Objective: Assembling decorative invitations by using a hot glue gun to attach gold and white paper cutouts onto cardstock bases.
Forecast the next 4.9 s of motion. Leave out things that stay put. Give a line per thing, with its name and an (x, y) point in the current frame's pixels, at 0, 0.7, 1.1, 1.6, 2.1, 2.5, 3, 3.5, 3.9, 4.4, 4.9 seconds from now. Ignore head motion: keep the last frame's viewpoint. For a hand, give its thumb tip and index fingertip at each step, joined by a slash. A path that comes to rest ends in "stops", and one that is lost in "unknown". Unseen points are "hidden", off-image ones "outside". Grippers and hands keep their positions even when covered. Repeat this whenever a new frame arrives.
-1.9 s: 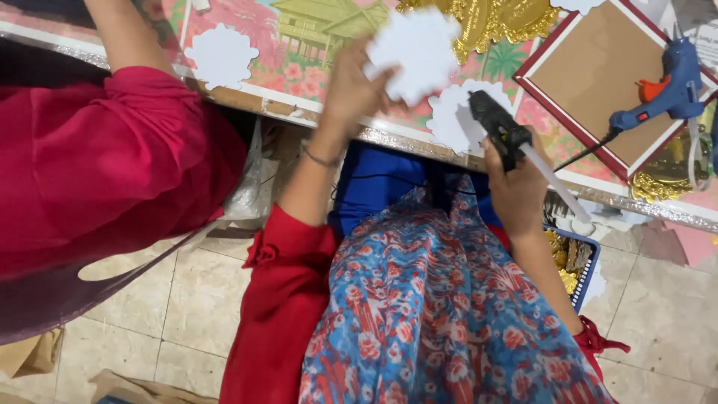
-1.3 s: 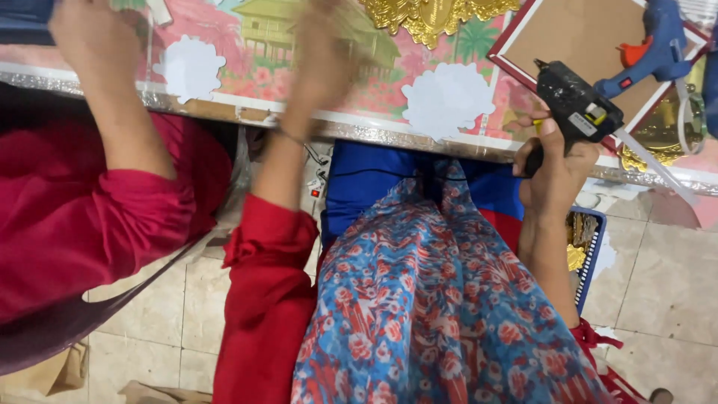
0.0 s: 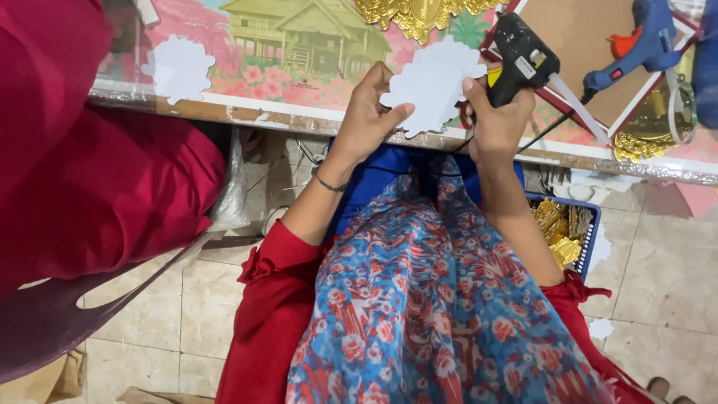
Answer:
black hot glue gun: (523, 56) (535, 74) (532, 76) (532, 79) (551, 85) (526, 95) (529, 93) (534, 112) (495, 107) (481, 133) (473, 119)
gold emblem with white back: (432, 88) (426, 83) (431, 92) (425, 91) (413, 89) (432, 129) (430, 127) (422, 78) (423, 84) (414, 78) (406, 75)
left hand: (414, 101)/(385, 96) (413, 107)/(390, 109) (420, 115)/(398, 119) (415, 112)/(397, 117) (400, 113)/(378, 114) (408, 129)/(406, 134) (405, 132)/(408, 128) (406, 93)/(400, 88) (406, 103)/(402, 96) (399, 88)/(395, 86) (388, 90)/(386, 89)
right hand: (469, 78)/(491, 80) (463, 100)/(487, 90) (460, 99)/(489, 89) (465, 99)/(481, 92) (485, 107)/(507, 101) (485, 117)/(491, 114) (474, 120)/(485, 112) (507, 124)/(493, 135) (471, 117)/(468, 165) (467, 149)/(469, 177) (457, 130)/(461, 171)

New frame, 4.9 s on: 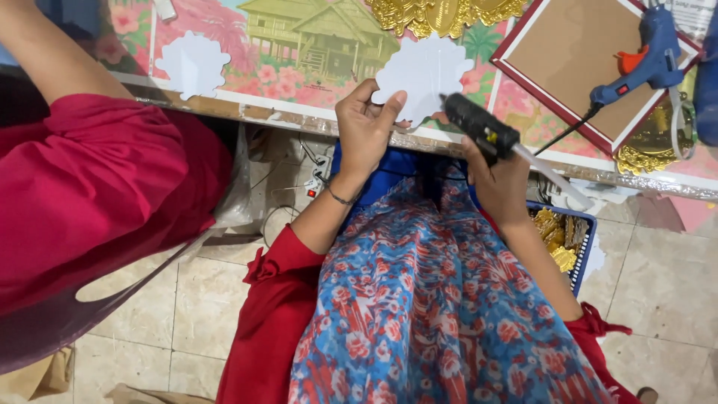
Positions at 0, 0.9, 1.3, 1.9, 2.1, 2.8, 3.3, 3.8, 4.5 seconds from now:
black hot glue gun: (481, 126) (514, 116) (524, 104) (523, 101) stops
gold emblem with white back: (420, 81) (369, 40) outside outside stops
gold emblem with white back: hidden (412, 7) (412, 7) outside (426, 4) (409, 5) (408, 1) outside (382, 34)
left hand: (399, 95)/(397, 93) (355, 63)/(348, 47) outside (430, 28)/outside (414, 49)/outside (423, 28)/outside (412, 38)/outside (434, 44)/outside (380, 80)/(383, 7)
right hand: (466, 136)/(467, 176) (492, 132)/(492, 145) (500, 116)/(492, 115) (499, 116)/(485, 116) (498, 114)/(485, 117) (494, 116)/(482, 132) (493, 117)/(481, 127) (491, 117)/(481, 133) (491, 118)/(479, 126)

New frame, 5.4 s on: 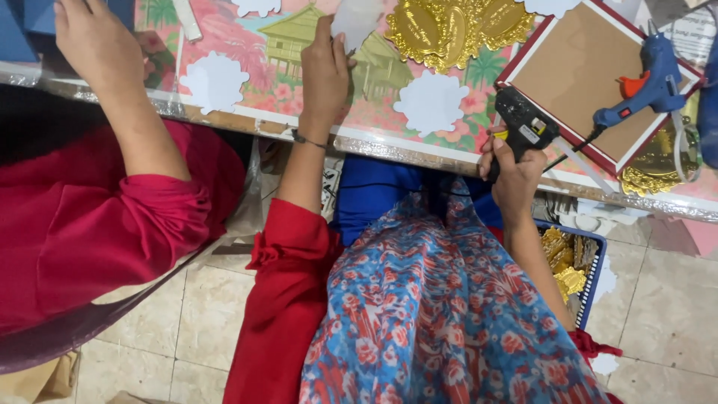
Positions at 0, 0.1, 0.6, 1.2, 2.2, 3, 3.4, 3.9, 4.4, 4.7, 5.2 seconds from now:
gold emblem with white back: (357, 18) (360, 23) (426, 82) (411, 89) (409, 80) (422, 88) (419, 87) (421, 88) (423, 88) (430, 108) (443, 114)
left hand: (340, 37)/(343, 21) (346, 40)/(340, 24) (385, 95)/(392, 88) (387, 102)/(389, 93) (396, 101)/(382, 110) (406, 108)/(399, 112) (404, 107)/(394, 113) (406, 109)/(401, 110) (408, 112)/(404, 107) (415, 122)/(417, 111) (419, 131)/(423, 116)
right hand: (496, 138)/(489, 143) (497, 137)/(492, 144) (497, 137)/(488, 144) (492, 140)/(483, 151) (492, 142)/(507, 175) (495, 141)/(495, 157) (496, 141)/(503, 165) (494, 141)/(491, 147) stops

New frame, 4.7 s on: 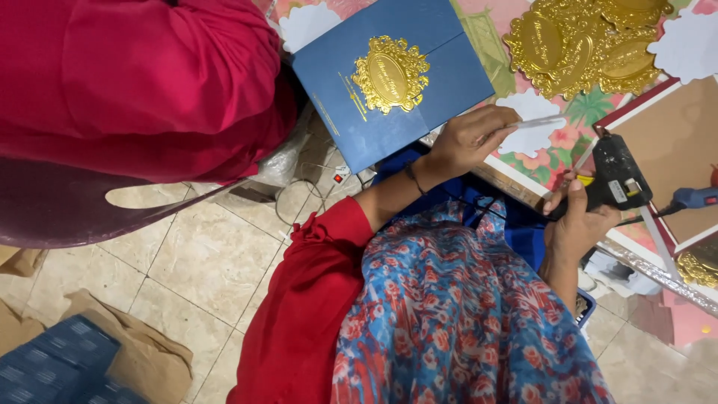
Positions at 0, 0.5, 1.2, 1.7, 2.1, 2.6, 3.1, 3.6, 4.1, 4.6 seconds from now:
black hot glue gun: (618, 175) (619, 178) (628, 184) (636, 174) (666, 185) (666, 195) (612, 187) (591, 188) (605, 168) (594, 166)
gold emblem with white back: (534, 122) (541, 133) (532, 125) (546, 151) (568, 156) (567, 148) (549, 135) (550, 125) stops
left hand: (510, 131)/(519, 121) (505, 141)/(523, 128) (501, 141)/(504, 134) (518, 150)/(518, 150) (514, 147)/(515, 126) (543, 151)/(536, 145) (524, 136)/(520, 135) (524, 123)/(520, 125) (517, 125)/(512, 126) (531, 130)/(526, 128)
right hand: (578, 178)/(574, 180) (578, 178)/(575, 177) (584, 186)/(589, 188) (570, 172)/(588, 169) (595, 177)/(613, 177) (621, 193)/(612, 196) (586, 188)/(562, 226) (564, 191)/(549, 230) (574, 174)/(560, 212) (567, 177)/(554, 217)

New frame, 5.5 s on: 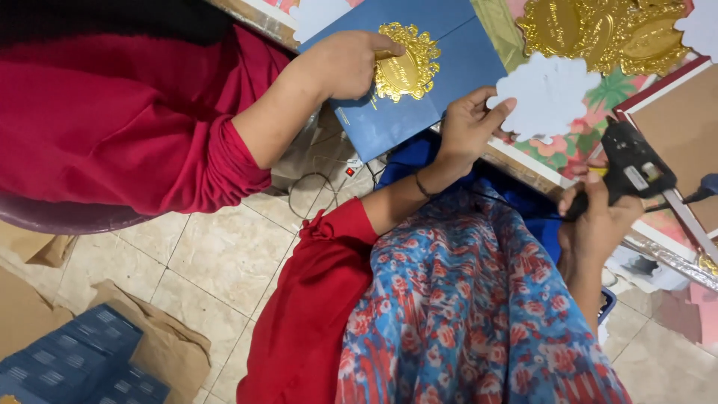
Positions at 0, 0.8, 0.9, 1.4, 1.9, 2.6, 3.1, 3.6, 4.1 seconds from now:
black hot glue gun: (634, 163) (613, 148) (614, 151) (612, 148) (617, 149) (695, 192) (689, 208) (676, 209) (667, 200)
blue invitation with gold emblem: (405, 63) (405, 63) (405, 63) (409, 73) (437, 47) (590, 80) (598, 98) (589, 101) (584, 100)
left hand: (513, 103)/(511, 104) outside (367, 12)/outside (340, 72)/(313, 68) (344, 74)/(330, 72) (477, 105)/(465, 105) (478, 115)/(472, 116) (474, 120)/(468, 121) (476, 127)/(468, 127)
right hand: (592, 169)/(588, 177) (580, 157)/(565, 162) (580, 158)/(565, 162) (577, 158)/(560, 170) (581, 155)/(568, 156) (621, 175)/(635, 186) (617, 192)/(648, 192) (610, 191)/(637, 193) (605, 182)/(632, 183)

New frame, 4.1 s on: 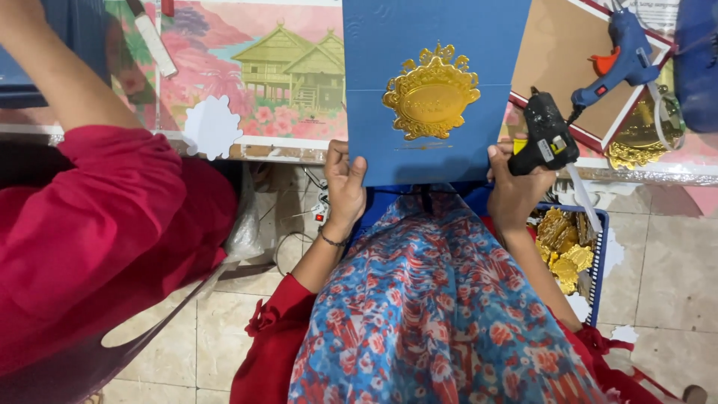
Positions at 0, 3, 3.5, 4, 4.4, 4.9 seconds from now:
black hot glue gun: (546, 135) (485, 118) (489, 109) (489, 108) (483, 105) (475, 109)
blue invitation with gold emblem: (433, 90) outside hidden hidden hidden hidden
gold emblem with white back: (383, 40) (383, 40) (383, 40) (383, 40) (396, 27) (398, 36)
left hand: (357, 153)/(353, 155) outside unknown
right hand: (493, 143)/(514, 134) (454, 129)/(452, 140) (457, 127)/(448, 141) (457, 122)/(449, 138) (457, 126)/(448, 141) (450, 131)/(443, 132)

